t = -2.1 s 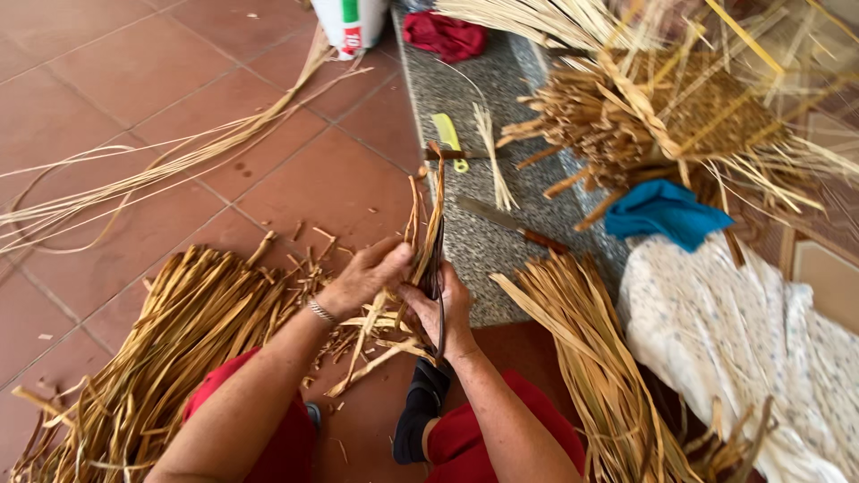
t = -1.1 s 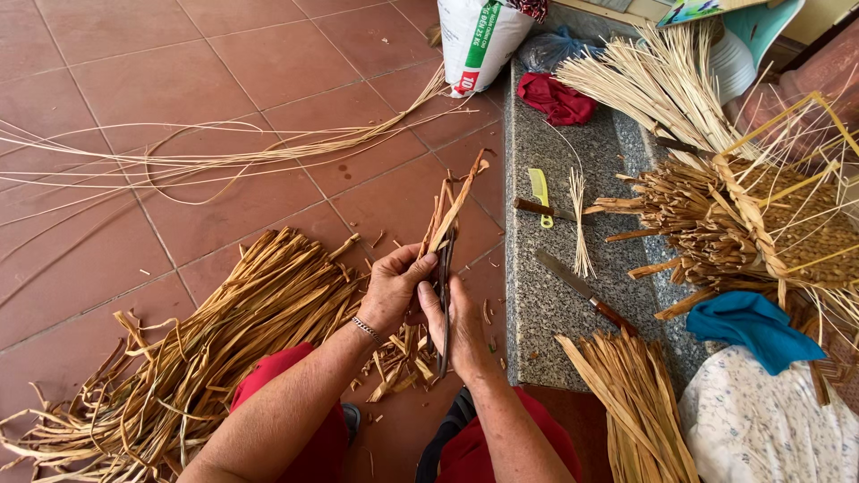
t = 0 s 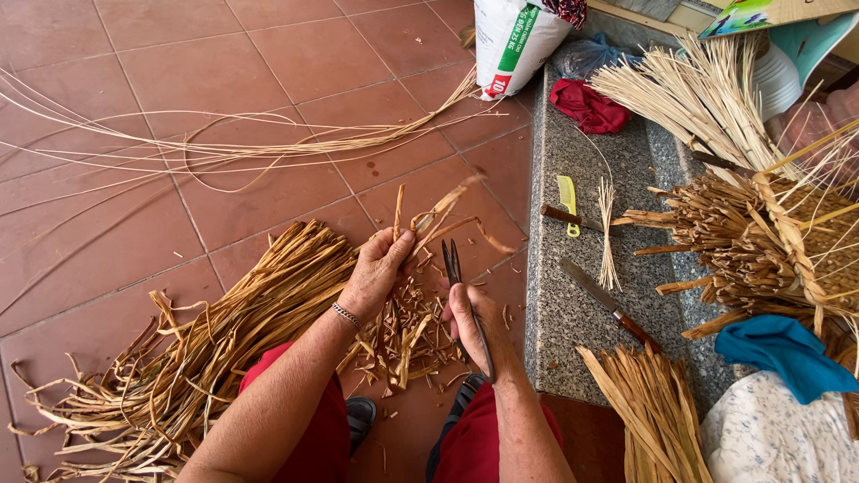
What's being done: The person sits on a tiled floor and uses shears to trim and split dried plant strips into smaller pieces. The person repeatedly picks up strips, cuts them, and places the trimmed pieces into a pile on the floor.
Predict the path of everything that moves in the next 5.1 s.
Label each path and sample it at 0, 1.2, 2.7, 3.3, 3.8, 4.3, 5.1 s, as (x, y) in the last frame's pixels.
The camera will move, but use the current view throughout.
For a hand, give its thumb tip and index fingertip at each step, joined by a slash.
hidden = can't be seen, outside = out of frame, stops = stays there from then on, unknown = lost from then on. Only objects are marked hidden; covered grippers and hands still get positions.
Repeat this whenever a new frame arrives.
dark metal shears: (460, 298) (482, 300) (457, 303) (487, 296) (492, 301) (492, 291) (460, 308)
thin bunch of dried plant strips: (407, 248) (405, 255) (407, 262) (411, 268) (424, 271) (429, 270) (421, 269)
left hand: (409, 236)/(414, 247) (421, 250)/(415, 248) (420, 258)/(423, 260) (431, 269)/(433, 270) (436, 263)/(443, 271) (439, 269)/(439, 273) (428, 268)/(425, 266)
right hand: (458, 287)/(441, 299) (499, 278)/(461, 287) (462, 286)/(433, 300) (492, 285)/(465, 288) (509, 279)/(477, 294) (519, 274)/(484, 299) (444, 313)/(453, 296)

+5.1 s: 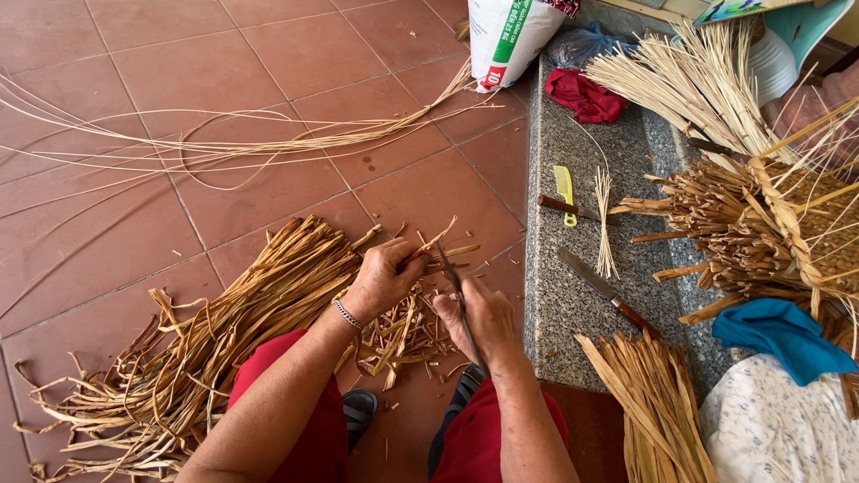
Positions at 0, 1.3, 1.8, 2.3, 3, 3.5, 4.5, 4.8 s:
dark metal shears: (458, 298) (462, 274) (764, 255) outside outside outside outside (707, 414)
thin bunch of dried plant strips: (419, 262) (441, 261) (629, 236) outside outside outside hidden hidden
left hand: (426, 260)/(422, 257) (433, 249)/(458, 242) (414, 221)/(437, 223) (441, 258)/(449, 257) (467, 289)/(473, 284) (464, 304)/(472, 294) (328, 261)/(333, 258) (319, 322)/(315, 333)
right hand: (442, 303)/(451, 286) (446, 271)/(445, 271) (756, 213)/(739, 228) outside outside outside (739, 475)/outside (735, 377)/(687, 359)

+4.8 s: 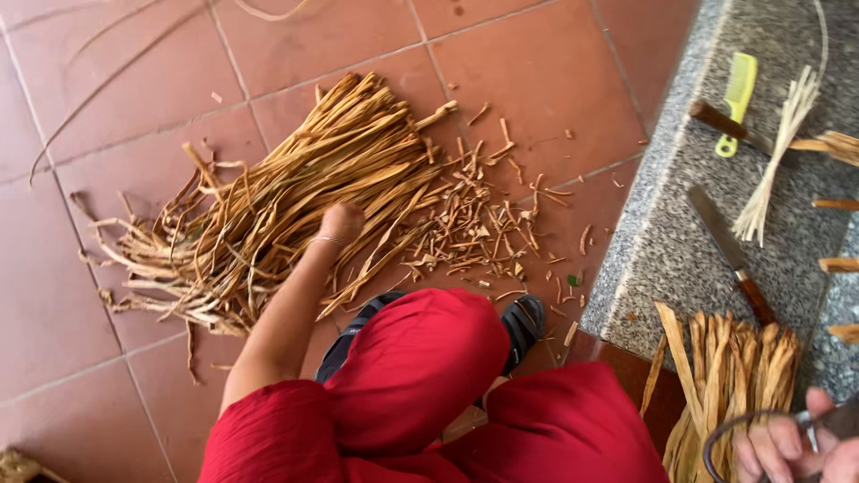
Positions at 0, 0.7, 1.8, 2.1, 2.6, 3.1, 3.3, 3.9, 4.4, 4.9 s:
dark metal shears: (799, 432) (622, 266) (620, 183) (570, 179) (568, 175) (593, 182) (608, 182) (611, 188) (570, 190) (573, 195)
bunch of wide dried plant strips: hidden (364, 238) (469, 161) (530, 148) (525, 149) (520, 171) (526, 177) (527, 174) (518, 182) (490, 161)
left hand: (368, 206)/(363, 215) (402, 246)/(394, 236) (475, 142)/(483, 140) (536, 154)/(546, 139) (510, 135)/(537, 142) (491, 183)/(521, 180) (504, 193)/(523, 198) (517, 201)/(533, 200) (513, 226)/(512, 213) (508, 164)/(516, 163)
right hand: outside/(807, 368) (642, 241)/(606, 226) (584, 169)/(607, 160) (547, 171)/(552, 159) (543, 162)/(551, 151) (558, 171)/(575, 159) (573, 168)/(589, 157) (584, 167)/(597, 160) (531, 178)/(547, 165) (573, 173)/(555, 155)

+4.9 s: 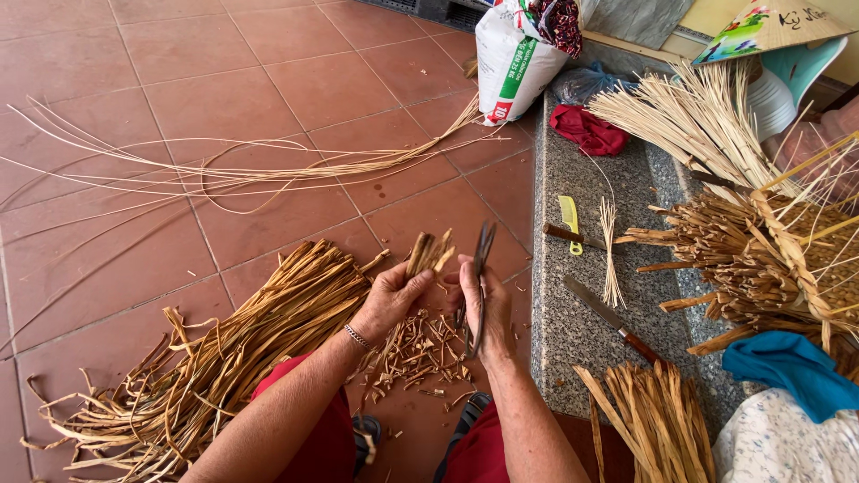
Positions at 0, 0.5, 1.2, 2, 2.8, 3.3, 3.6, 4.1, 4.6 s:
dark metal shears: (476, 286) (456, 304) (453, 303) (450, 308) (463, 307) (459, 306) (455, 307) (454, 313) (460, 306)
bunch of wide dried plant strips: (416, 275) (408, 275) (407, 276) (391, 272) (411, 280) (412, 279) (402, 273) (407, 280) (414, 281)
left hand: (428, 274)/(435, 274) (420, 269)/(426, 275) (421, 269)/(422, 277) (408, 258)/(409, 264) (422, 274)/(425, 278) (424, 275)/(424, 281) (414, 268)/(418, 269) (420, 273)/(421, 277) (426, 276)/(428, 282)
right hand: (469, 268)/(459, 263) (450, 283)/(433, 283) (453, 285)/(434, 293) (459, 288)/(437, 319) (461, 287)/(446, 310) (458, 290)/(446, 302) (458, 295)/(444, 321) (451, 295)/(444, 315) (465, 289)/(444, 308)

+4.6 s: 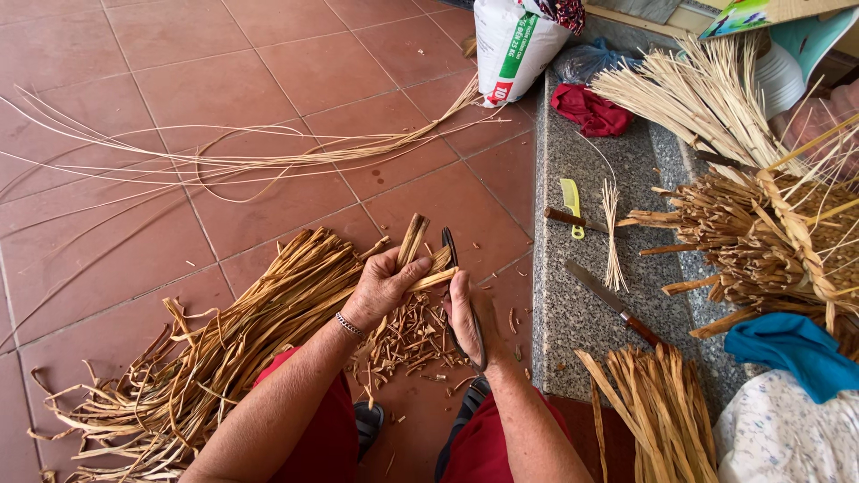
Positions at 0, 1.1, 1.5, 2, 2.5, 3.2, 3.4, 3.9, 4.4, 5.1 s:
dark metal shears: (460, 293) (501, 285) (461, 303) (454, 305) (449, 303) (491, 284) (458, 312) (456, 306) (455, 307) (486, 293)
bunch of wide dried plant strips: (413, 268) (401, 265) (401, 267) (401, 268) (401, 268) (410, 267) (414, 269) (421, 274) (422, 275) (408, 285)
right hand: (465, 276)/(444, 295) (522, 257)/(484, 262) (458, 285)/(439, 285) (454, 290)/(437, 304) (454, 288)/(433, 310) (509, 267)/(473, 260) (459, 293)/(437, 296) (446, 289)/(442, 292) (448, 289)/(443, 300) (499, 277)/(467, 292)

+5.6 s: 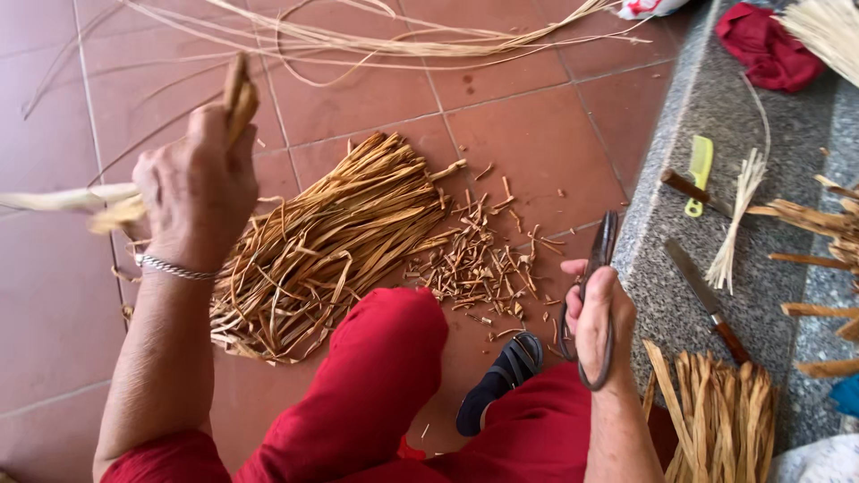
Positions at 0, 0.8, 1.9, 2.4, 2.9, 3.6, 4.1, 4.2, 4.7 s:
dark metal shears: (593, 293) (596, 322) (589, 255) (610, 258) (586, 253) (560, 251) (540, 266) stops
bunch of wide dried plant strips: (201, 154) (374, 245) (515, 224) (524, 242) (525, 222) (516, 211) (496, 202) stops
left hand: (247, 132)/(230, 136) (407, 240)/(407, 225) (514, 241)/(523, 230) (510, 257)/(520, 249) (528, 236)/(535, 218) (526, 232)/(538, 220) (511, 215)/(515, 211) (515, 219)/(519, 215) (511, 223)/(513, 223)
right hand: (607, 268)/(567, 272) (594, 308)/(569, 309) (552, 231)/(564, 220) (572, 238)/(623, 213) (552, 231)/(566, 223) (539, 230)/(548, 227) (555, 252)/(515, 248) (547, 247)/(527, 266) (556, 250)/(532, 279)

